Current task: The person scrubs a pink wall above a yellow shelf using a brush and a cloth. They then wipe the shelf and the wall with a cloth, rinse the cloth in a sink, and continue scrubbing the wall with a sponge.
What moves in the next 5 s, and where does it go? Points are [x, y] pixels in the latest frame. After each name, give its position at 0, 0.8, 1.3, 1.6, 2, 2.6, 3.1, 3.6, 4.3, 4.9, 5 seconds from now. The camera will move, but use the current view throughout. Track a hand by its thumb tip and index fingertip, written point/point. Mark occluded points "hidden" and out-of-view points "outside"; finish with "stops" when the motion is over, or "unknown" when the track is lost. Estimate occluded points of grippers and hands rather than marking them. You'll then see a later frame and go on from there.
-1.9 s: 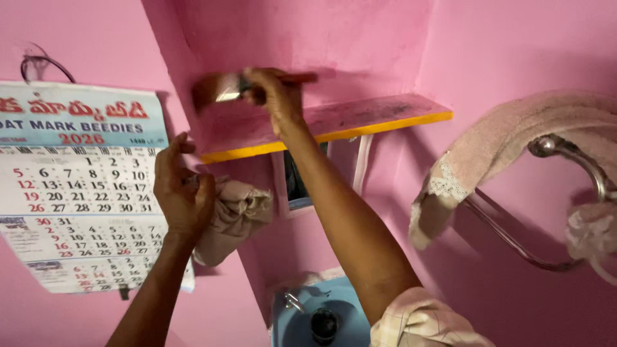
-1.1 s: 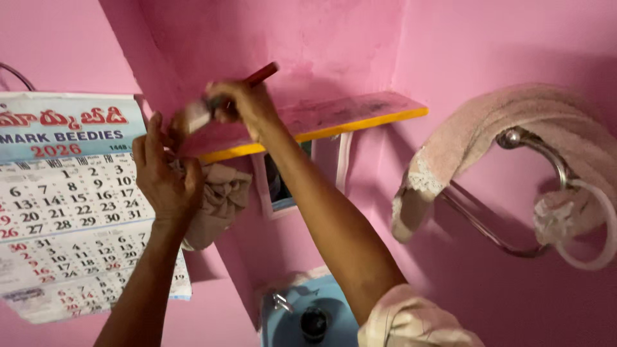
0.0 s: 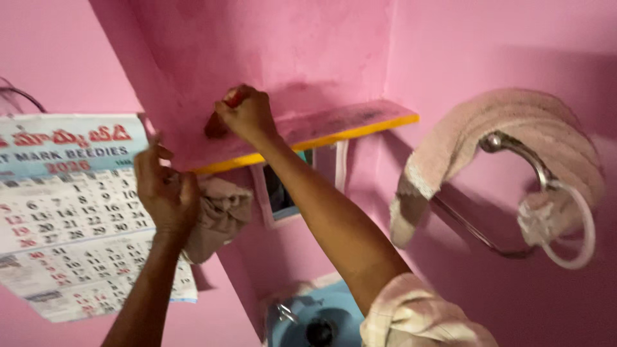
red-handled paintbrush: [221, 118] [176, 46] outside outside outside [288, 22] [246, 32] [387, 64] [371, 104] [361, 128] [363, 121]
crumpled beige cloth: [218, 214] [160, 134] [165, 120] [171, 116] [174, 130] [180, 124] [177, 125] [263, 166] [240, 169] [270, 168] [270, 172]
left hand: [179, 174]/[162, 132] [111, 32]/[110, 2] [105, 21]/outside [127, 26]/outside [138, 38]/[147, 33] [146, 38]/[154, 40] [192, 56]/[194, 55] [260, 103]/[262, 102] [264, 126]/[259, 114] [282, 138]/[285, 133] [284, 138]/[285, 132]
right hand: [214, 100]/[227, 101] [208, 19]/[193, 33] outside [217, 5]/[203, 12] [234, 4]/[220, 7] [294, 46]/[287, 47] [268, 69]/[266, 70] [339, 82]/[338, 82] [352, 96]/[358, 101] [365, 109]/[374, 117] [364, 89]/[371, 96]

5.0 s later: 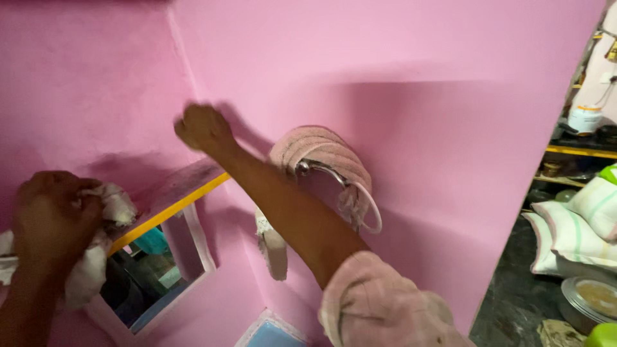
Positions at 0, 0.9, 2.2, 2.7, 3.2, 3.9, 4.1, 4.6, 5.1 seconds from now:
red-handled paintbrush: [193, 150] [185, 71] [181, 114] [146, 138] [110, 161] [134, 160] [141, 159] [157, 158] [43, 181]
crumpled beige cloth: [89, 246] [125, 214] [117, 229] [86, 230] [15, 265] [13, 258] [4, 263] outside outside
left hand: [94, 199]/[94, 191] [139, 161]/[141, 154] [109, 171]/[109, 167] [59, 186]/[59, 179] outside outside outside outside outside
right hand: [180, 120]/[192, 125] [181, 86]/[193, 90] [180, 108]/[184, 119] [189, 117]/[202, 123] [131, 126]/[149, 139] [172, 115]/[178, 112] [53, 156]/[72, 155] [135, 133]/[150, 128] [39, 183]/[56, 180]

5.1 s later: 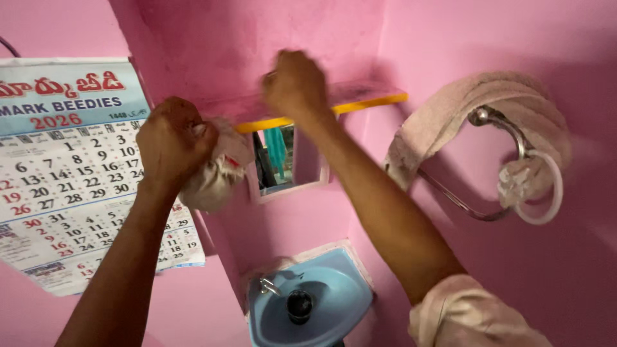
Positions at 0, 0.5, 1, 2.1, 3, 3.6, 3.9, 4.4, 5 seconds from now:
red-handled paintbrush: [269, 79] [208, 108] [198, 108] [341, 81] [198, 109] [194, 97] [196, 93] [200, 65] [327, 88]
crumpled beige cloth: [217, 172] [197, 198] [198, 198] [200, 223] [210, 223] [207, 217] [206, 214] [207, 213] [213, 216]
left hand: [205, 127]/[196, 122] [192, 147]/[177, 83] [190, 149]/[169, 87] [201, 156]/[182, 114] [210, 167]/[177, 106] [206, 167]/[176, 108] [201, 164]/[176, 110] [206, 163]/[182, 109] [217, 163]/[193, 115]
right hand: [267, 80]/[275, 82] [223, 79]/[232, 90] [205, 79]/[216, 80] [333, 65]/[344, 70] [204, 91]/[219, 104] [206, 73]/[217, 91] [201, 64]/[209, 65] [215, 50]/[230, 67] [317, 60]/[328, 71]

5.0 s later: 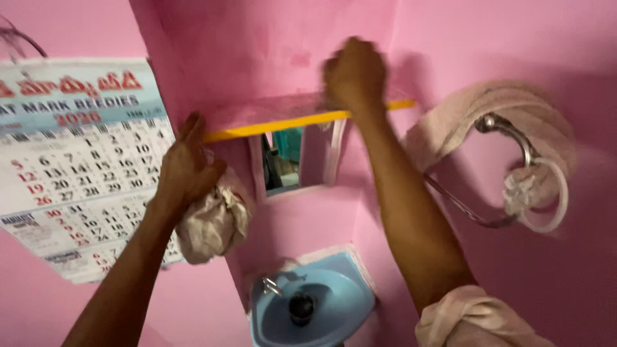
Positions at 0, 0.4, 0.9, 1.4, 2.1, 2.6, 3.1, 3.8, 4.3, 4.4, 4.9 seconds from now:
red-handled paintbrush: [330, 96] hidden hidden hidden [372, 53] [381, 67] [375, 69] [394, 78] [303, 103] [315, 81] [300, 115]
crumpled beige cloth: [214, 220] [222, 224] [250, 224] [266, 223] [294, 209] [328, 155] [319, 159] [258, 197] [241, 195] [236, 203] [229, 224]
left hand: [220, 168]/[197, 121] [228, 172]/[208, 119] [261, 176]/[248, 125] [275, 174]/[251, 120] [311, 155]/[305, 110] [338, 97]/[341, 85] [336, 102]/[338, 98] [264, 133]/[272, 114] [240, 135]/[246, 122] [239, 142]/[245, 125] [243, 159]/[246, 127]
right hand: [320, 69]/[331, 80] [367, 59]/[376, 58] [339, 81]/[347, 79] [337, 90]/[344, 87] [369, 34]/[380, 31] [385, 38]/[392, 30] [391, 27]/[406, 24] [403, 74]/[404, 90] [322, 85]/[323, 95] [336, 67]/[332, 80] [313, 100]/[316, 106]

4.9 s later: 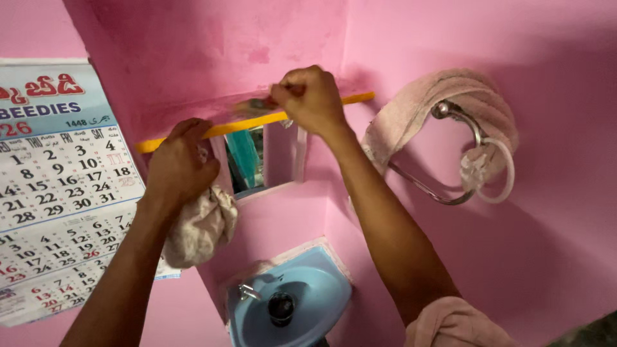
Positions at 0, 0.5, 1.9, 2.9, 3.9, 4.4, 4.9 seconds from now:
red-handled paintbrush: [264, 104] [269, 80] [165, 74] outside outside outside outside
crumpled beige cloth: [201, 224] [207, 219] [193, 220] [165, 75] outside outside outside
left hand: [208, 154]/[208, 121] [213, 158]/[210, 119] [198, 116]/[207, 121] outside outside outside outside
right hand: [276, 88]/[280, 94] [280, 68]/[282, 79] [209, 137]/[202, 118] outside outside outside outside

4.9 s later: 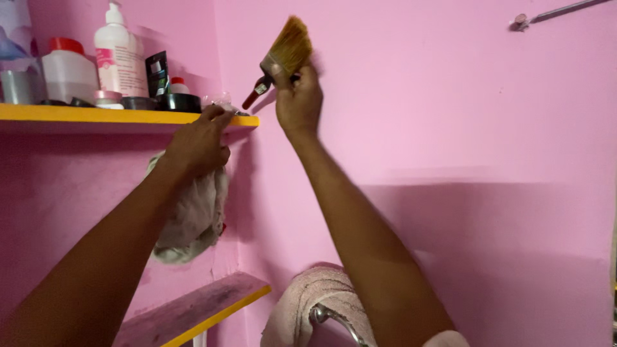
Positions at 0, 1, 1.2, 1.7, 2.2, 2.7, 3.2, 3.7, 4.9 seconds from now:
red-handled paintbrush: [276, 69] [234, 94] [239, 99] [231, 105] [227, 98] [229, 102] [225, 104] [230, 106] [248, 49]
crumpled beige cloth: [189, 212] [176, 211] [183, 208] [184, 205] [182, 206] [181, 206] [183, 205] [186, 204] [197, 199]
left hand: [221, 148]/[232, 111] [208, 139]/[205, 89] [213, 143]/[215, 111] [215, 139]/[215, 98] [209, 139]/[210, 101] [209, 139]/[207, 101] [213, 139]/[219, 104] [212, 138]/[216, 98] [219, 114]/[186, 65]
right hand: [275, 65]/[284, 61] [242, 84]/[262, 67] [253, 95]/[265, 89] [248, 114]/[261, 87] [255, 103]/[252, 97] [248, 104]/[253, 98] [236, 131]/[232, 96] [255, 131]/[238, 95] [269, 34]/[276, 36]

